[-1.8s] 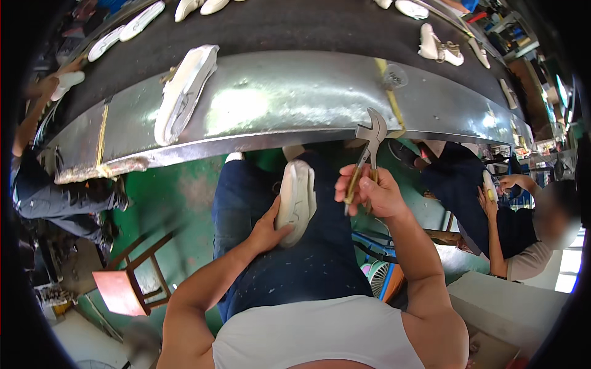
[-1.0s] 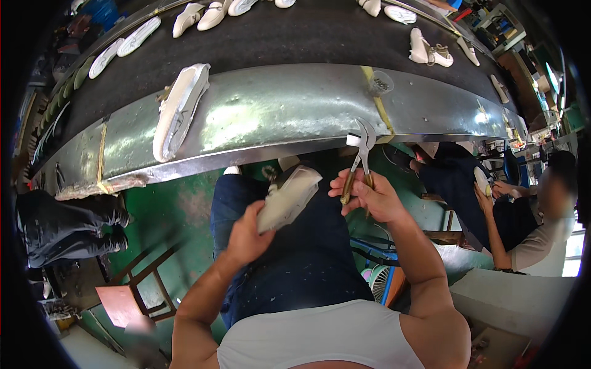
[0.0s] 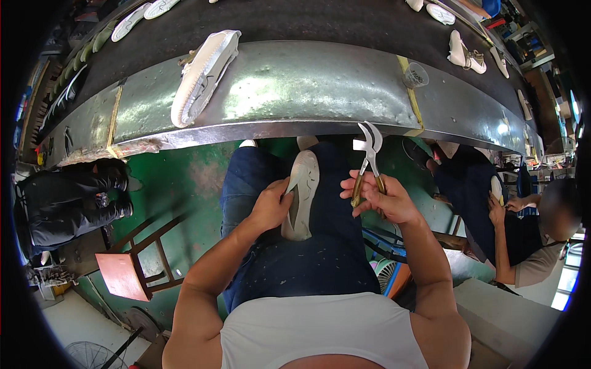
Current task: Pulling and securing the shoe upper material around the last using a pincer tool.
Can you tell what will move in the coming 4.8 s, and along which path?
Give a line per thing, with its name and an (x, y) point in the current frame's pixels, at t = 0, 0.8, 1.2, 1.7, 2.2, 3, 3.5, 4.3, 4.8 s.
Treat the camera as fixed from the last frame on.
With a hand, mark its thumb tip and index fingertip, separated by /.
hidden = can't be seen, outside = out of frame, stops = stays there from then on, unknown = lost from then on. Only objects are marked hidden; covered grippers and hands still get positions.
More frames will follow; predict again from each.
metal lasting pincers: (370, 157) (329, 202) (321, 197) (323, 198) (318, 192) (321, 190) (340, 194) (328, 189) (318, 214)
left hand: (292, 194)/(291, 177) (299, 202)/(297, 197) (294, 189)/(297, 179) (302, 189)/(296, 173) (301, 190)/(292, 172) (301, 195)/(294, 172) (304, 191)/(308, 173) (305, 191)/(299, 173) (306, 190)/(307, 180)
right hand: (367, 185)/(351, 171) (345, 228)/(340, 220) (337, 213)/(346, 208) (331, 216)/(333, 212) (326, 212)/(327, 211) (325, 210)/(322, 214) (342, 208)/(337, 214) (335, 206)/(342, 207) (336, 224)/(336, 213)

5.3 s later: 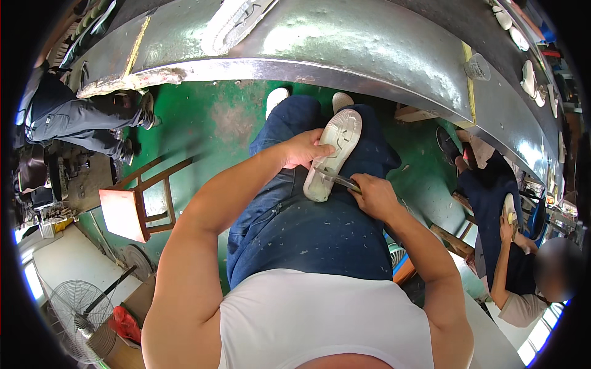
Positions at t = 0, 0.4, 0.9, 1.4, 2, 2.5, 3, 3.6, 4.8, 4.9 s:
metal lasting pincers: (339, 180) (353, 192) (360, 145) (377, 157) (376, 153) (377, 152) (354, 123) (407, 115) (355, 149) (356, 147)
white loafer on a last: (332, 155) (340, 159) (338, 158) (357, 124) outside outside stops
white loafer on a last: (237, 22) (237, 22) (237, 22) (237, 22) (237, 22) (249, 31) (323, 158) (325, 162) (327, 157) (327, 157)
left hand: (336, 150)/(337, 140) (330, 179)/(322, 150) (332, 181)/(321, 145) (320, 141)/(334, 100) outside outside (327, 138)/(329, 103) (330, 130)/(339, 112) (333, 122)/(336, 109) (334, 121)/(336, 107)
right hand: (351, 192)/(357, 184) (362, 210)/(370, 211) (359, 159)/(360, 163) (382, 162)/(366, 171) (383, 159)/(366, 170) (371, 164)/(367, 168) (346, 150)/(353, 126) (385, 131)/(387, 125) (351, 167)/(344, 170) (350, 164)/(349, 172)

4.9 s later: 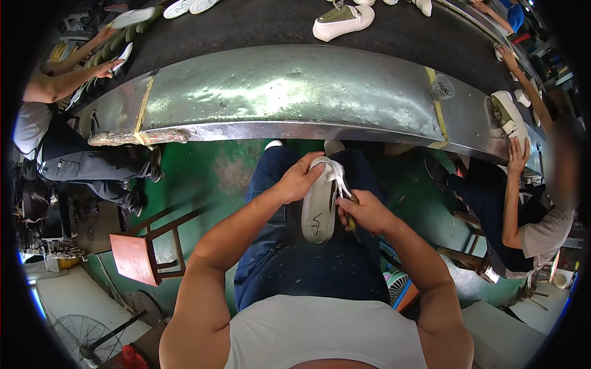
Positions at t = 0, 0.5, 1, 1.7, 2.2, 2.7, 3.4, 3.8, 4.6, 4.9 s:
metal lasting pincers: (343, 187) (341, 191) (355, 196) (353, 179) (357, 188) (356, 220) (334, 220) (349, 200) (349, 184) (347, 200)
white loafer on a last: (320, 200) (320, 200) (326, 220) (322, 190) (326, 205) (335, 203) stops
left hand: (322, 167)/(323, 154) (323, 173)/(329, 159) (327, 242)/(328, 194) (322, 209)/(314, 170) (316, 203)/(325, 193) (324, 228)/(325, 193) (304, 189)/(319, 192) (315, 193)/(319, 185) (330, 216)/(333, 188) (321, 209)/(313, 196)
right hand: (339, 203)/(339, 210) (345, 210)/(352, 208) (341, 210)/(341, 201) (335, 202)/(344, 189) (344, 208)/(350, 200) (367, 240)/(366, 230) (343, 234)/(346, 226) (360, 217)/(359, 199) (354, 195)/(361, 193) (349, 211)/(352, 209)

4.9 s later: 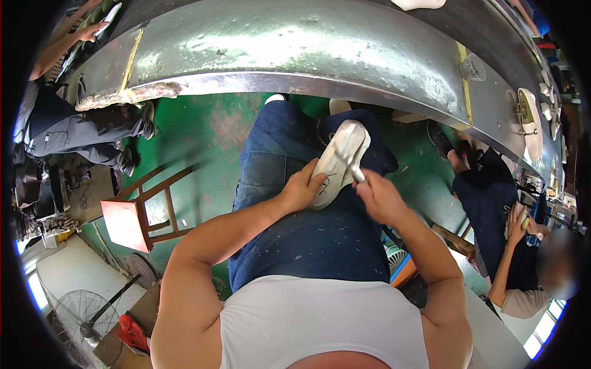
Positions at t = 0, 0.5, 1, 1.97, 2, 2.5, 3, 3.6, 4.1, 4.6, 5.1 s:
metal lasting pincers: (356, 169) (369, 172) (377, 174) (364, 171) (365, 170) (362, 173) (366, 171) (381, 176) (368, 158) (354, 189) (353, 197)
white loafer on a last: (339, 164) (341, 157) (327, 168) (340, 166) (340, 165) (335, 168) stops
left hand: (324, 175)/(316, 159) (318, 193)/(316, 153) (345, 157)/(340, 131) (334, 164)/(327, 163) (333, 158)/(328, 157) (333, 158)/(334, 146) (343, 158)/(337, 145) (348, 159)/(335, 144) (351, 161)/(335, 150) (348, 155)/(346, 150) (343, 168)/(334, 143)
right hand: (357, 182)/(359, 179) (366, 193)/(365, 193) (370, 201)/(370, 194) (375, 191)/(377, 195) (375, 191)/(377, 196) (377, 183)/(377, 175) (374, 186)/(372, 178) (385, 193)/(384, 193) (374, 169)/(376, 171) (369, 207)/(368, 192) (369, 213)/(369, 202)

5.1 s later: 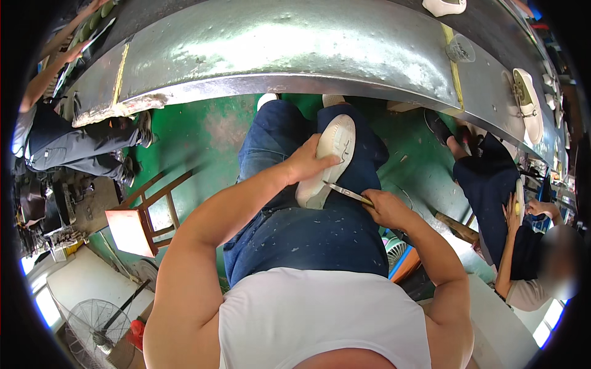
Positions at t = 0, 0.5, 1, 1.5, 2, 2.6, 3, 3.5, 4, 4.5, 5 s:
metal lasting pincers: (346, 192) (351, 191) (348, 155) (449, 127) (484, 87) (484, 107) (490, 110) (490, 86) (415, 126) (348, 149) (335, 136)
white loafer on a last: (327, 161) (329, 162) (326, 163) (315, 158) outside outside stops
white loafer on a last: hidden hidden hidden outside outside outside outside (228, 2) (245, 14) (309, 162) (307, 165)
white loafer on a last: hidden hidden hidden outside outside outside outside (193, 2) (182, 26) stops
left hand: (334, 163)/(324, 138) (328, 173)/(316, 139) (318, 189)/(308, 152) (288, 173)/(296, 142) outside outside outside (196, 40)/(179, 37) outside (317, 144)/(308, 105) (307, 135)/(308, 112)
right hand: (364, 207)/(363, 196) (369, 206)/(367, 195) (357, 170)/(359, 177) (444, 141)/(447, 132) (486, 93)/(495, 95) (486, 109)/(496, 109) (486, 108)/(495, 108) (487, 96)/(496, 96) (418, 144)/(399, 139) (321, 179)/(333, 151) (323, 171)/(335, 148)

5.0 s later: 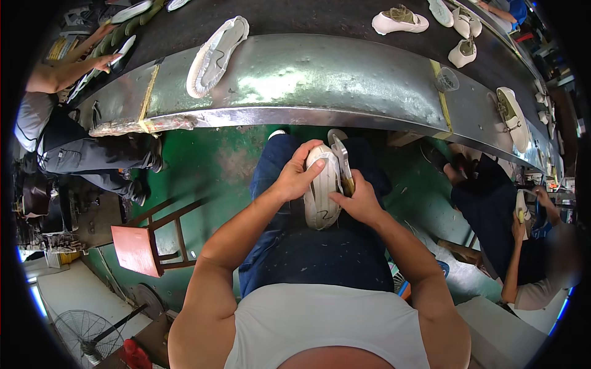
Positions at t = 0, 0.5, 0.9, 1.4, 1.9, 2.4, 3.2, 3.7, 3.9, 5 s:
metal lasting pincers: (344, 166) (348, 151) (352, 185) (350, 175) (340, 162) (359, 219) stops
white loafer on a last: (322, 187) (331, 189) (324, 187) (326, 187) (324, 183) (327, 179) (341, 199) (343, 195) (341, 195) (331, 185)
left hand: (322, 162)/(322, 143) (336, 171)/(337, 147) (323, 158)/(323, 143) (327, 155)/(328, 144) (320, 148)/(322, 139) (324, 189)/(321, 152) (328, 218)/(341, 168) (340, 224)/(339, 164) (340, 215)/(338, 158) (306, 177)/(305, 157)
right hand: (335, 194)/(345, 175) (352, 164)/(349, 149) (354, 203)/(350, 198) (348, 200)/(344, 198) (343, 177)/(349, 177) (356, 201)/(352, 180) (351, 181)/(332, 172) (351, 175)/(330, 171) (349, 175)/(327, 172) (347, 180)/(322, 177)

